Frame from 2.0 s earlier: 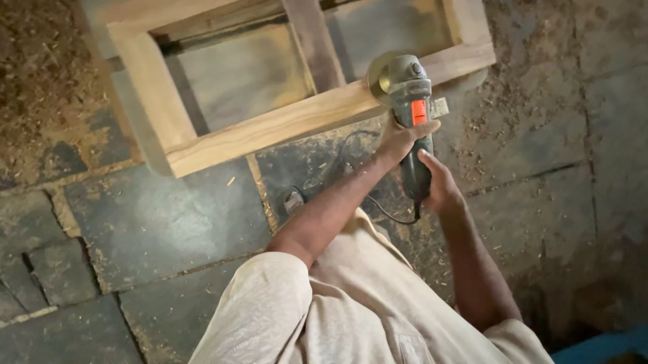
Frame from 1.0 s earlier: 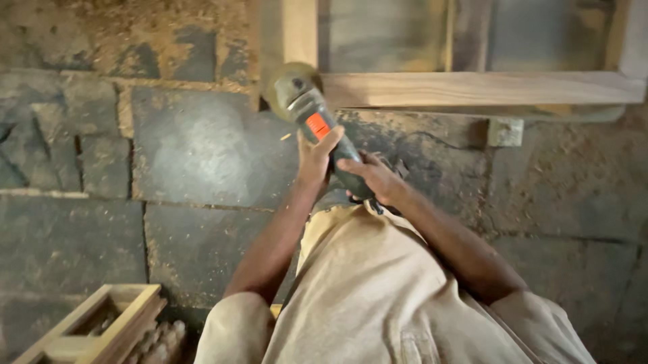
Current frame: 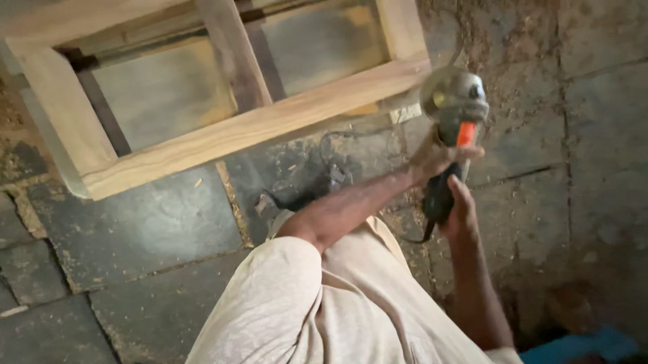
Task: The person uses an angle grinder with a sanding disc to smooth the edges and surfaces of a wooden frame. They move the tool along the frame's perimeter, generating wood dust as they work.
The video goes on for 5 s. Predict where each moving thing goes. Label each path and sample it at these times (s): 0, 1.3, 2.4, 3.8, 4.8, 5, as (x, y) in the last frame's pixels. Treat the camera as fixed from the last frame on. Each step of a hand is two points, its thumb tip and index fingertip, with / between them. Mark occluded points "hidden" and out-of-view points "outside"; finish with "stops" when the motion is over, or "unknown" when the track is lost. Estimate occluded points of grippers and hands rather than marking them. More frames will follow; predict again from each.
angle grinder with orange switch and sanding disc: (454, 140) (458, 150) (431, 143) (445, 108) (438, 29) (384, 44)
left hand: (481, 153)/(475, 123) (275, 167)/(240, 133) (453, 161)/(435, 137) (471, 110)/(452, 87) (457, 32)/(441, 26) (406, 50)/(397, 46)
right hand: (453, 180)/(435, 177) (450, 195)/(439, 173) (424, 176)/(420, 153) (448, 144)/(442, 137) (440, 66)/(429, 69) (392, 79)/(391, 69)

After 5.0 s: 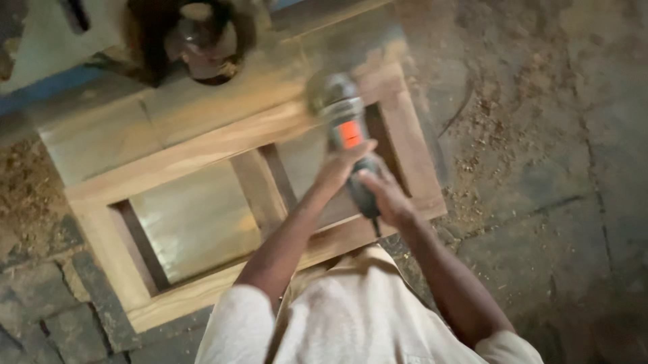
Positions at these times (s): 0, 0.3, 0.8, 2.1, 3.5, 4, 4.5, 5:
angle grinder with orange switch and sanding disc: (349, 136) (317, 146) (415, 124) (428, 219) (327, 169) (419, 171) (442, 216) (448, 244)
left hand: (371, 143)/(363, 135) (338, 153)/(324, 138) (439, 133)/(426, 118) (450, 238)/(433, 206) (345, 181)/(332, 160) (445, 184)/(429, 165) (471, 233)/(446, 198) (469, 265)/(446, 231)
right hand: (361, 173)/(361, 154) (336, 180)/(335, 158) (422, 158)/(408, 153) (433, 257)/(426, 235) (343, 208)/(344, 182) (424, 212)/(418, 201) (446, 261)/(437, 242) (447, 285)/(439, 260)

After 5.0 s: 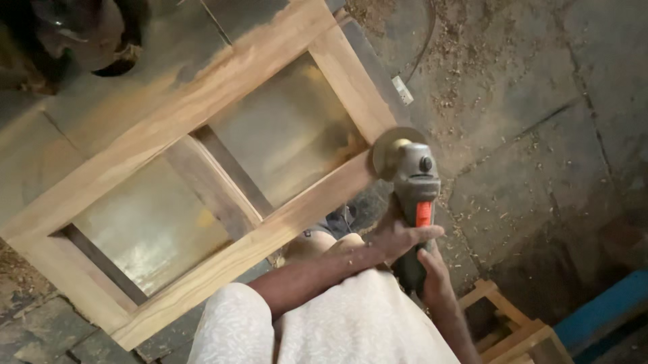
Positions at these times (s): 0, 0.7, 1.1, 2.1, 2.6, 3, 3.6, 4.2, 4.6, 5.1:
angle grinder with orange switch and sanding disc: (416, 209) (381, 95) (335, 106) (382, 166) (389, 228) (390, 243) (398, 136) (343, 103) (237, 182) (293, 153)
left hand: (437, 230)/(413, 196) (405, 102)/(394, 93) (353, 113)/(348, 103) (401, 173)/(372, 146) (407, 244)/(383, 206) (408, 267)/(387, 222) (421, 142)/(397, 112) (367, 109)/(352, 90) (254, 197)/(245, 167) (315, 173)/(304, 144)
right hand: (421, 252)/(414, 226) (393, 141)/(380, 133) (349, 153)/(347, 139) (398, 217)/(390, 197) (403, 277)/(396, 253) (396, 292)/(391, 266) (405, 182)/(390, 173) (353, 153)/(349, 139) (253, 235)/(262, 190) (303, 211)/(309, 176)

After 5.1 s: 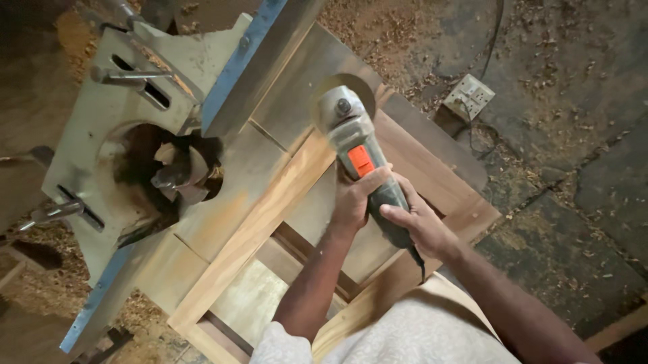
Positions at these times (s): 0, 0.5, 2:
angle grinder with orange switch and sanding disc: (361, 160) (440, 184) (378, 168)
left hand: (385, 172)/(368, 148) (471, 203)/(448, 176) (398, 175)/(388, 161)
right hand: (386, 210)/(386, 176) (461, 242)/(451, 218) (406, 211)/(408, 184)

